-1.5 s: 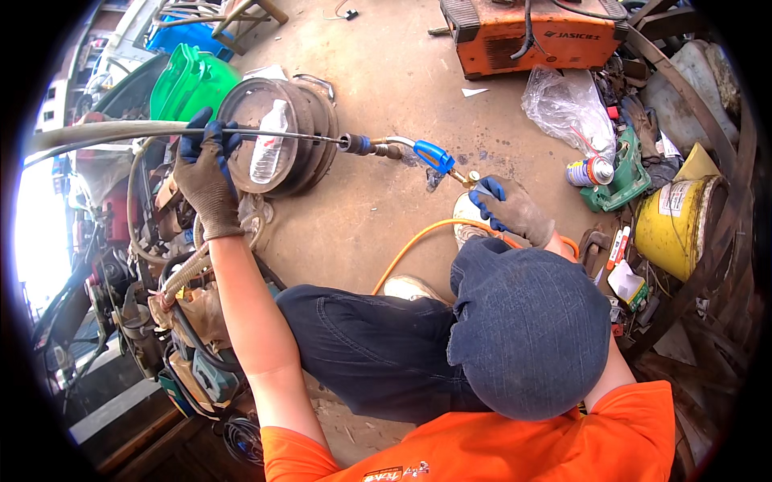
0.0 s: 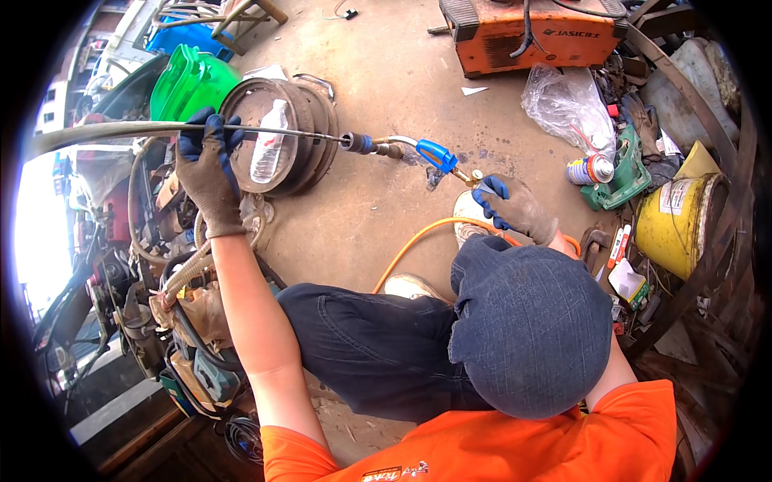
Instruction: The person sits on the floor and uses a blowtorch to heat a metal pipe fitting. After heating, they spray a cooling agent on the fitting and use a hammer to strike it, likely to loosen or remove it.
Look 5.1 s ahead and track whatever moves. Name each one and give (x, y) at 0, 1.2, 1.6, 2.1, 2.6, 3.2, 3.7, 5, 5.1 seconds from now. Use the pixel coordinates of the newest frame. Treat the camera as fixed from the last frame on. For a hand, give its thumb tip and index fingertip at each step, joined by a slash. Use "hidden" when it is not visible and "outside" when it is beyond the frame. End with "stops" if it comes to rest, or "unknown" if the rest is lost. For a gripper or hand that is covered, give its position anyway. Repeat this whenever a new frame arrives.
long thin metal shaft with end fitting: (244, 129) (245, 130) (245, 129) (248, 132) (253, 109) (258, 109) (255, 116) (250, 121) (250, 121)
left hand: (214, 122)/(211, 109) (210, 122)/(208, 108) (211, 123)/(206, 108) (208, 123)/(206, 114) (220, 88)/(225, 89) (219, 98)/(216, 95) (211, 109)/(207, 103) (209, 117)/(207, 108) (209, 117)/(207, 108)

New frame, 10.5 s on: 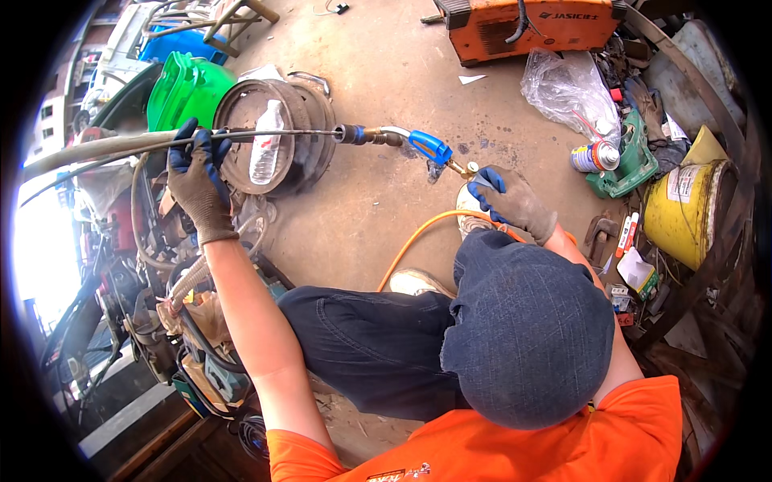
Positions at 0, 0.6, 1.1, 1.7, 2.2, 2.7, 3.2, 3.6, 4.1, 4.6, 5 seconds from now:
long thin metal shaft with end fitting: (239, 135) (239, 134) (240, 133) (239, 136) (218, 141) (192, 144) (187, 140) (218, 138) (226, 136) stops

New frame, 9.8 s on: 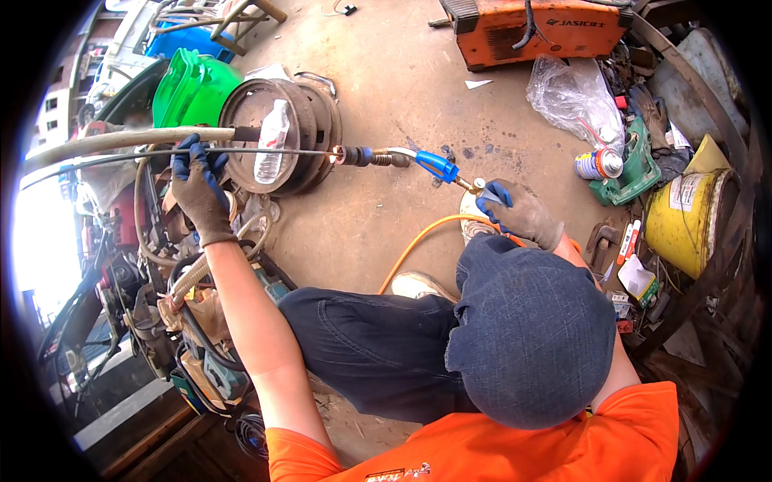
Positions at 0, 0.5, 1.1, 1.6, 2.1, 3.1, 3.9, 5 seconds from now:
blue and brass blowtorch with orange hose: (438, 166) (435, 166) (433, 165) (433, 165) (435, 167) (441, 164) (435, 146) (427, 151)
left hand: (195, 146)/(197, 137) (196, 146)/(198, 136) (199, 141)/(199, 137) (200, 142)/(199, 138) (198, 147)/(199, 141) (193, 128)/(199, 126) (192, 149)/(189, 139) (192, 147)/(192, 136)
right hand: (483, 205)/(484, 197) (481, 204)/(483, 195) (480, 204)/(481, 196) (479, 204)/(481, 195) (483, 205)/(483, 198) (487, 202)/(488, 195) (477, 187)/(482, 188) (472, 192)/(477, 192)

